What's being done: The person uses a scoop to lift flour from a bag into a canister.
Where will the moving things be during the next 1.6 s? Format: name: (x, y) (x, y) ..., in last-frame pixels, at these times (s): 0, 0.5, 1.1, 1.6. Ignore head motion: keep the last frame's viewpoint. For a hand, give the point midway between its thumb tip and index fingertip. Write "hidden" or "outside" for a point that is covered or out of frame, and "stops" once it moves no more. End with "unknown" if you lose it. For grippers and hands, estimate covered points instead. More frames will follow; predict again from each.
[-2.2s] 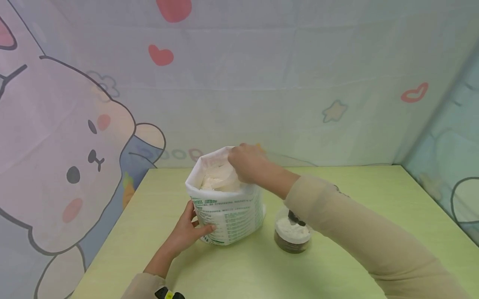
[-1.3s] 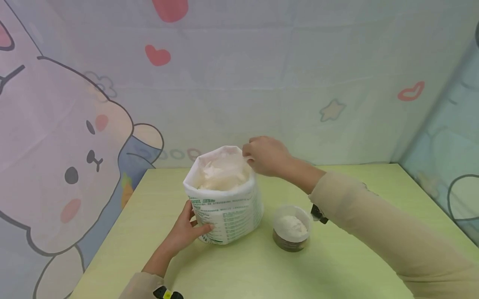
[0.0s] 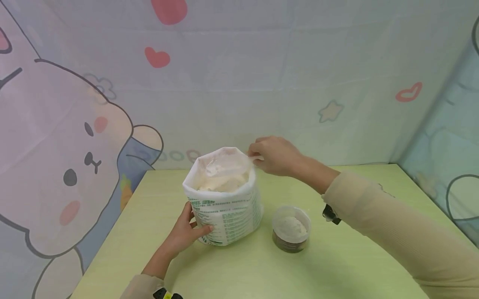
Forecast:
translucent plastic scoop: (231, 165) (233, 165) (242, 161) (256, 157)
right hand: (250, 160) (252, 161) (263, 156) (276, 153)

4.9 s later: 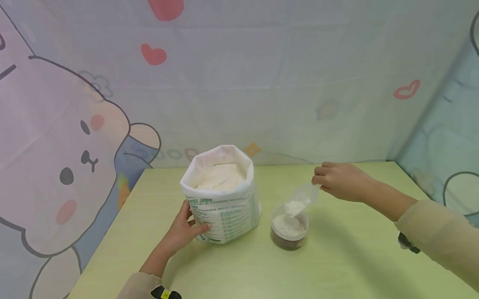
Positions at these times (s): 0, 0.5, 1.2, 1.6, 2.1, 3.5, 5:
translucent plastic scoop: (302, 199) (300, 199) (298, 200) (298, 200) (300, 197) (295, 179) (236, 161)
right hand: (313, 183) (309, 180) (305, 179) (305, 179) (310, 177) (310, 174) (246, 148)

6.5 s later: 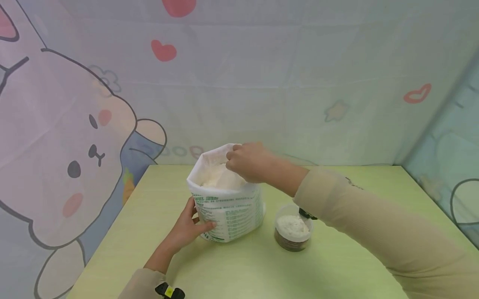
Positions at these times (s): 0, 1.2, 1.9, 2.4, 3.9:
translucent plastic scoop: (231, 176) (230, 175) (229, 173) (232, 170) (247, 157)
right hand: (238, 169) (243, 166) (243, 164) (251, 159) (267, 153)

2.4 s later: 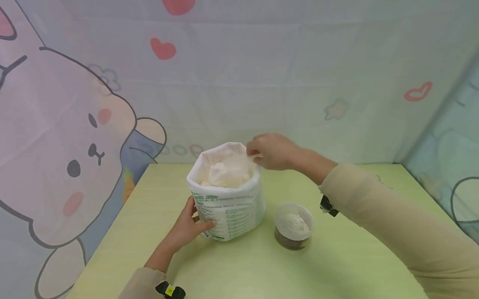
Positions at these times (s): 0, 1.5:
translucent plastic scoop: (232, 169) (247, 155)
right hand: (251, 158) (267, 152)

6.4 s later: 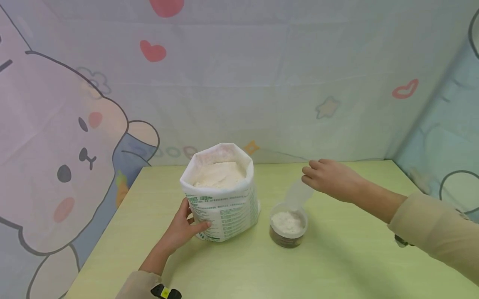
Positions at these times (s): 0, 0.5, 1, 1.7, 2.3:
translucent plastic scoop: (299, 194) (305, 194) (314, 190) (333, 198) (330, 201)
right hand: (310, 175) (321, 192) (325, 196) (341, 207) (338, 211)

